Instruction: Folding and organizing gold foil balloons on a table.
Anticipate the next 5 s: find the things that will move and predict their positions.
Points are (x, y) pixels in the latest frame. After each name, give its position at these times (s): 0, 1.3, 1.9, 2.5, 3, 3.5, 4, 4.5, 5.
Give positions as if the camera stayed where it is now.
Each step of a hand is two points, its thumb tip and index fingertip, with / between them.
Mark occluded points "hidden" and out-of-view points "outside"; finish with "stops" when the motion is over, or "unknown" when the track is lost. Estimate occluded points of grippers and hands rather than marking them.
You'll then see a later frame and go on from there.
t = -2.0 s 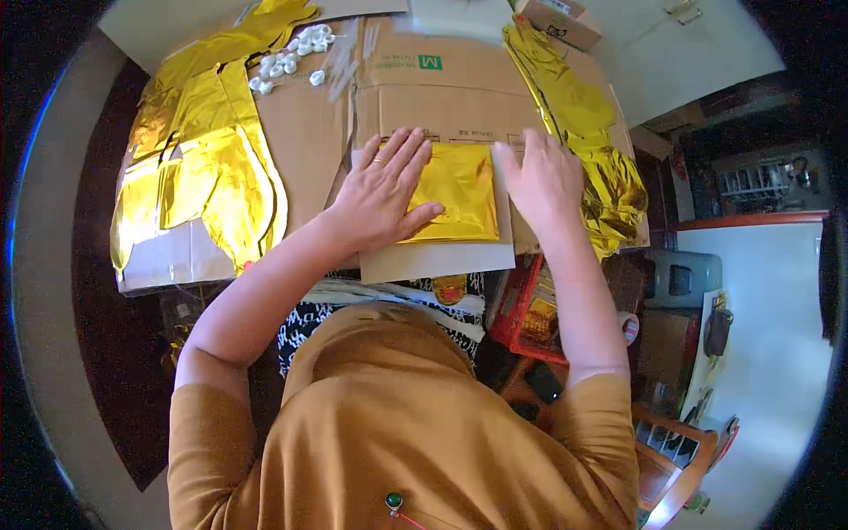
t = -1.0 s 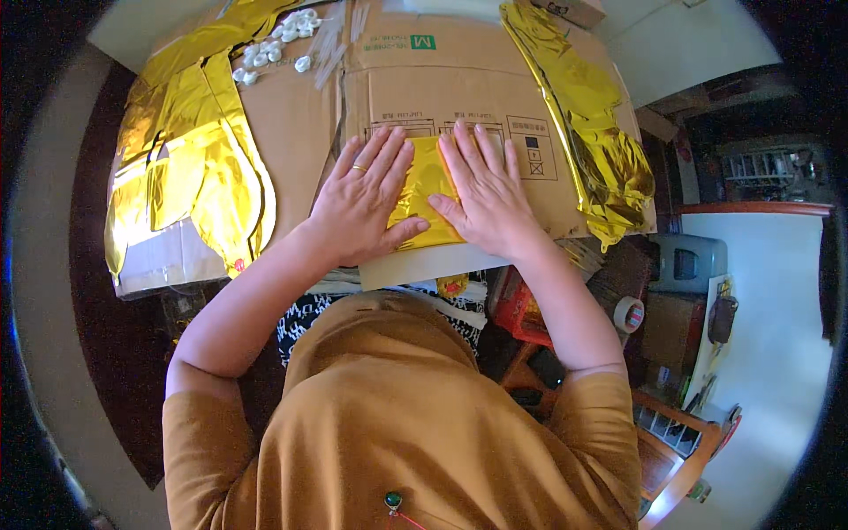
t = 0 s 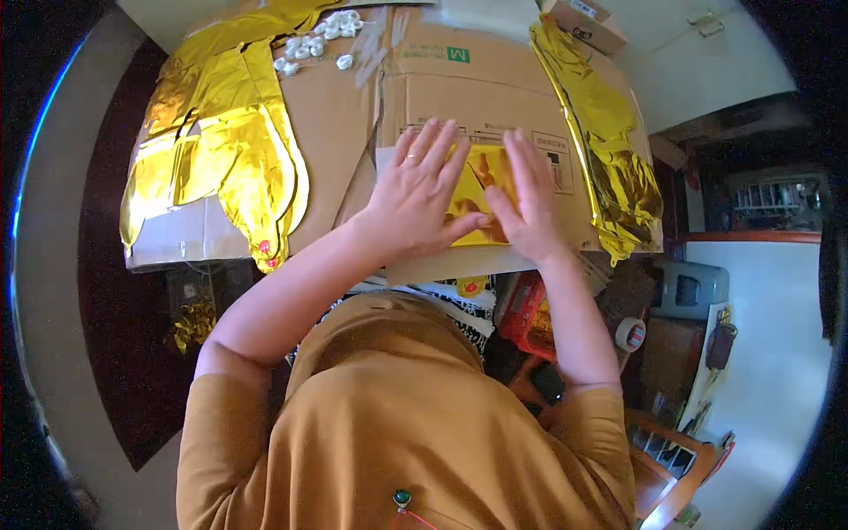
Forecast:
folded gold foil balloon: (470, 195) (476, 204) (462, 206) (468, 186) (457, 217) (463, 191) (464, 184) (471, 177) (469, 177)
white backing card with hang hole: (457, 215) (594, 110) (470, 170) (474, 156) (473, 181) (470, 178) (473, 184) stops
left hand: (477, 216)/(457, 138) (477, 225)/(474, 150) (472, 203)/(463, 140) (454, 144)/(448, 99) (448, 180)/(459, 138) (442, 174)/(458, 132) (441, 228)/(458, 168) (435, 206)/(459, 162) (432, 160)/(443, 147)
right hand: (488, 192)/(508, 144) (606, 176)/(604, 172) (528, 205)/(543, 187) (483, 166)/(496, 126) (486, 201)/(499, 162) (487, 171)/(496, 135) (503, 228)/(496, 202) (506, 192)/(508, 185) (500, 255)/(489, 229)

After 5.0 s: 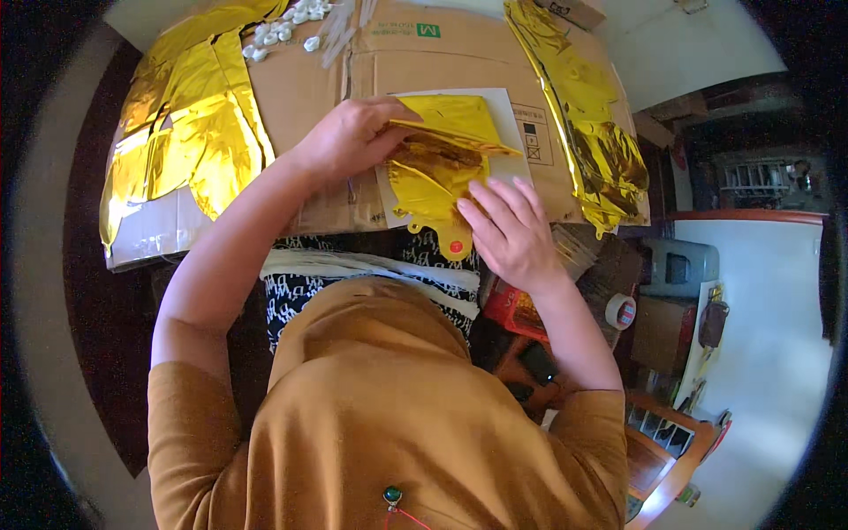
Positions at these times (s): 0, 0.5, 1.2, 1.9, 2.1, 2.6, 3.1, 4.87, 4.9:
folded gold foil balloon: (444, 148) (447, 124) (451, 117) (453, 130) (448, 141) (443, 150) (440, 159) (443, 138) (445, 135)
small white ribbon roll: (311, 44) (311, 44) (311, 44) (311, 44) (311, 44) (311, 44) (311, 44) (508, 148) (516, 154)
left hand: (405, 133)/(416, 120) (414, 111)/(415, 102) (416, 105)/(413, 100) (410, 143)/(431, 126) (408, 161)/(433, 142) (422, 179)/(425, 104) (418, 196)/(427, 109) (397, 181)/(418, 157) (397, 173)/(417, 151)
right hand: (480, 229)/(467, 202) (467, 135)/(475, 124) (430, 167)/(435, 143) (438, 189)/(442, 169) (438, 201)/(442, 185) (452, 130)/(466, 84) (458, 150)/(482, 105) (507, 146)/(510, 143) (513, 154)/(517, 150)

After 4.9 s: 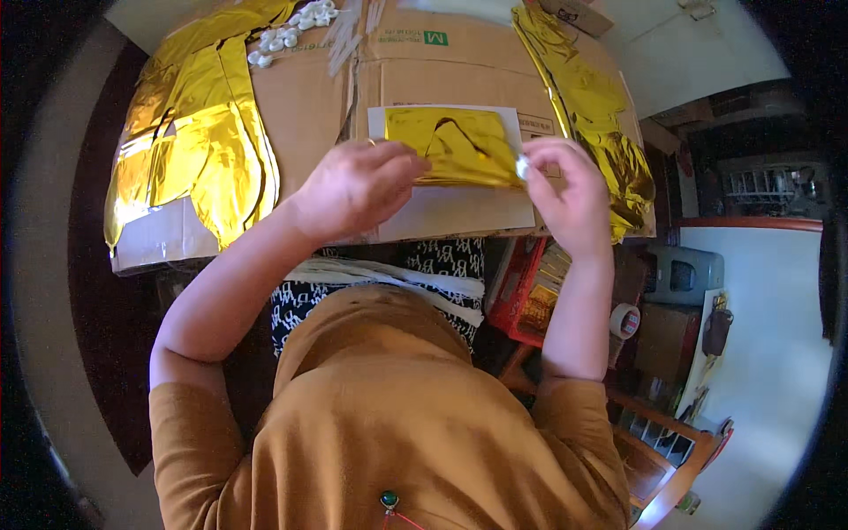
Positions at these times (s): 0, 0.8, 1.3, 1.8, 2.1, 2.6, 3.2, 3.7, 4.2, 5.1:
folded gold foil balloon: (450, 147) (444, 153) (450, 169) (460, 179) (467, 179) (476, 184) (470, 186) (474, 203) (481, 199) (484, 191)
white backing card with hang hole: (448, 171) (448, 171) (455, 178) (462, 184) (469, 183) (476, 185) (472, 185) (481, 190) (479, 189) (475, 180)
left hand: (401, 186)/(422, 163) (387, 200)/(407, 173) (394, 129)/(396, 98) (408, 140)/(405, 128) (429, 148)/(407, 140) (433, 150)/(420, 165) (427, 157)/(425, 158) (425, 170)/(425, 165) (424, 181)/(415, 153) (409, 205)/(437, 183)
right hand: (519, 167)/(523, 162) (505, 165)/(513, 140) (462, 157)/(468, 112) (480, 202)/(479, 143) (488, 239)/(472, 202) (497, 244)/(483, 214) (529, 207)/(538, 191) (531, 231)/(538, 238) (526, 237)/(516, 241) (452, 262)/(476, 215)

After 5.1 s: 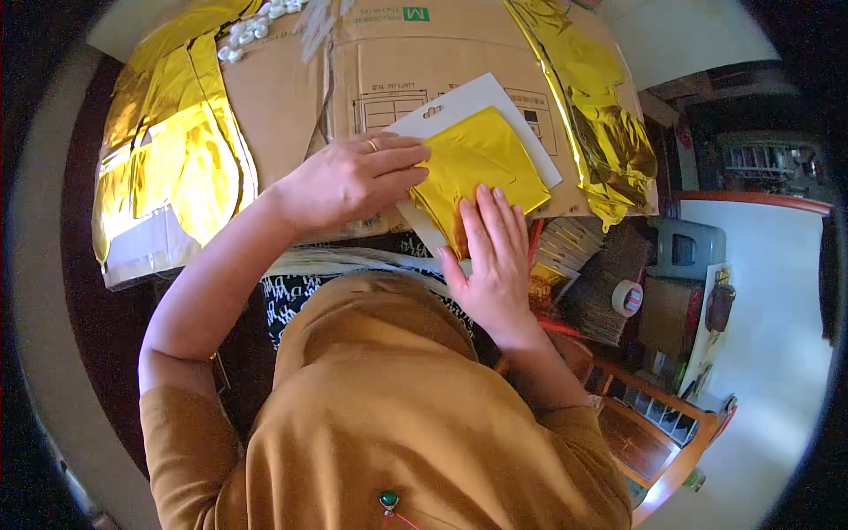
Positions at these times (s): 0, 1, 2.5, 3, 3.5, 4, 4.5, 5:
folded gold foil balloon: (474, 174) (467, 164) (465, 170) (450, 173) (444, 175) (443, 156) (443, 143) (442, 144)
white backing card with hang hole: (464, 163) (459, 161) (455, 162) (455, 161) (453, 165) (447, 154) (451, 140) (451, 140)
left hand: (395, 194)/(424, 169) (381, 193)/(401, 166) (483, 234)/(449, 141) (481, 231)/(451, 142) (458, 231)/(415, 136) (399, 213)/(381, 101) (435, 167)/(428, 97) (416, 181)/(402, 67)
right hand: (445, 250)/(467, 200) (448, 244)/(458, 199) (481, 152)/(486, 112) (441, 171)/(446, 111) (449, 166)/(460, 103) (442, 148)/(473, 94) (443, 140)/(474, 90) (452, 136)/(483, 86)

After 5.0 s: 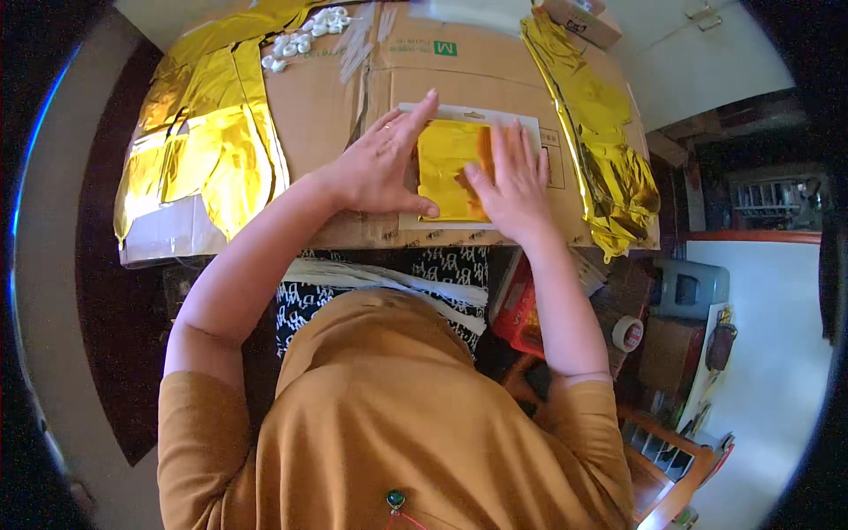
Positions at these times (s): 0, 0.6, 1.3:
left hand: (434, 203)/(430, 97) (391, 182)/(402, 120) (418, 137)/(431, 113)
right hand: (471, 164)/(502, 121) (538, 176)/(540, 141) (480, 169)/(490, 128)

